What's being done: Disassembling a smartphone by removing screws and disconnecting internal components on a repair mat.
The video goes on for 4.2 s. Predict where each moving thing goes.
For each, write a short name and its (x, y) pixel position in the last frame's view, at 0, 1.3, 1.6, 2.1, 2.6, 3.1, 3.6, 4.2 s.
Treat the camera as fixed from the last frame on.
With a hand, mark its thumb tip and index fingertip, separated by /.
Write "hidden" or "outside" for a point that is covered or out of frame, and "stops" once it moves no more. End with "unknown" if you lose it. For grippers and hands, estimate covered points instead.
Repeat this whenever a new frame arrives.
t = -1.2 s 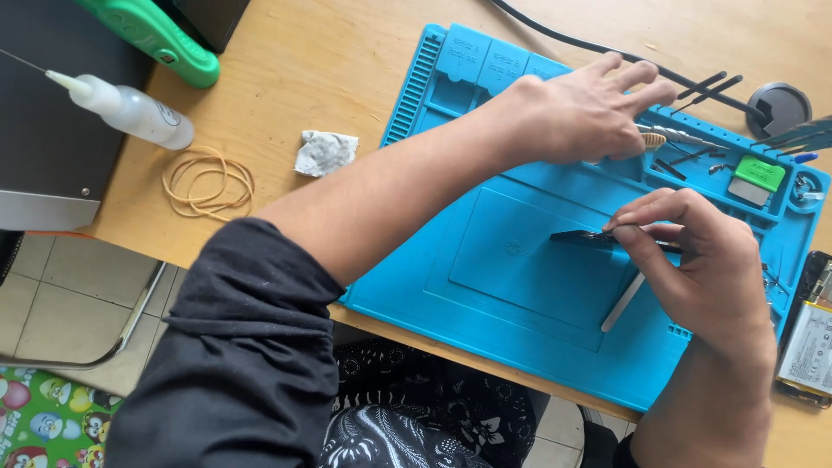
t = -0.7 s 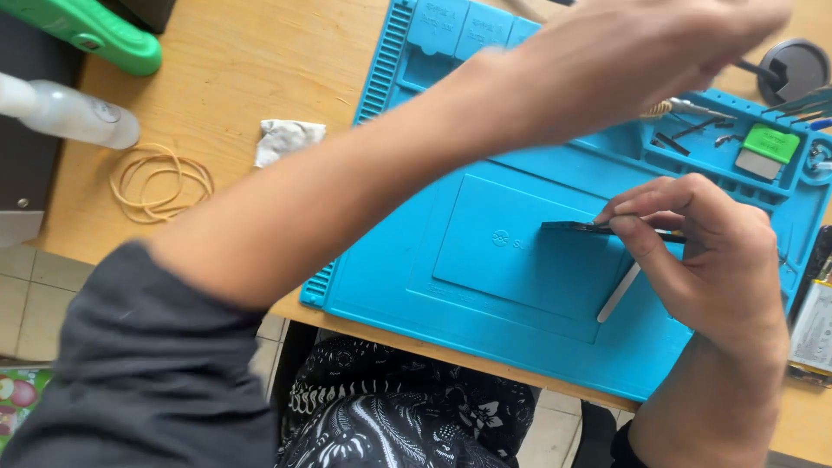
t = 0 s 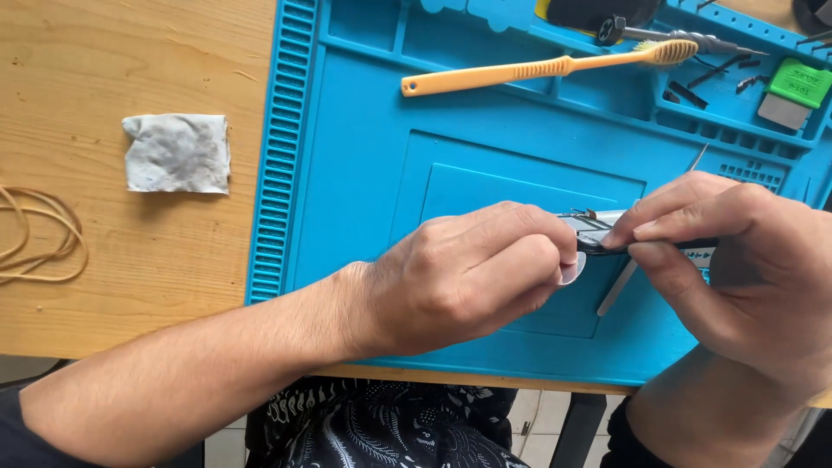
black smartphone screen assembly: (643, 242) (633, 238) (621, 237) (675, 249) (649, 263) outside outside outside
thin metal pry pick: (571, 268) (558, 252) (548, 255) (535, 245) (514, 229) hidden hidden (691, 449)
left hand: (557, 263)/(547, 271) (550, 237)/(532, 252) (558, 244)/(565, 223) (576, 241)/(575, 234) (559, 224)/(591, 207) outside outside outside
right hand: (634, 243)/(657, 232) (630, 227)/(660, 225) (638, 222)/(659, 219) outside outside outside outside (733, 461)/outside

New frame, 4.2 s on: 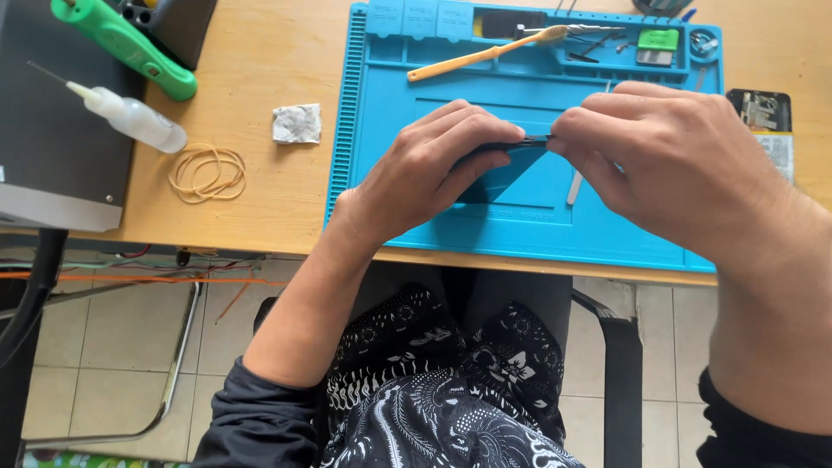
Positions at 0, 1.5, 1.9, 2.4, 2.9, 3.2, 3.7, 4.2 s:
black smartphone screen assembly: (501, 159) (530, 153) (531, 154) (530, 158) stops
thin metal pry pick: (547, 139) (543, 141) (543, 140) (543, 143) (535, 148) (534, 148) (531, 144) (529, 154)
right hand: (566, 135)/(571, 153) (550, 147)/(576, 165) (551, 145)/(579, 161) (546, 152)/(579, 167) (543, 158)/(577, 168) (539, 156)/(577, 169) (536, 155)/(571, 168) (538, 161)/(571, 174)

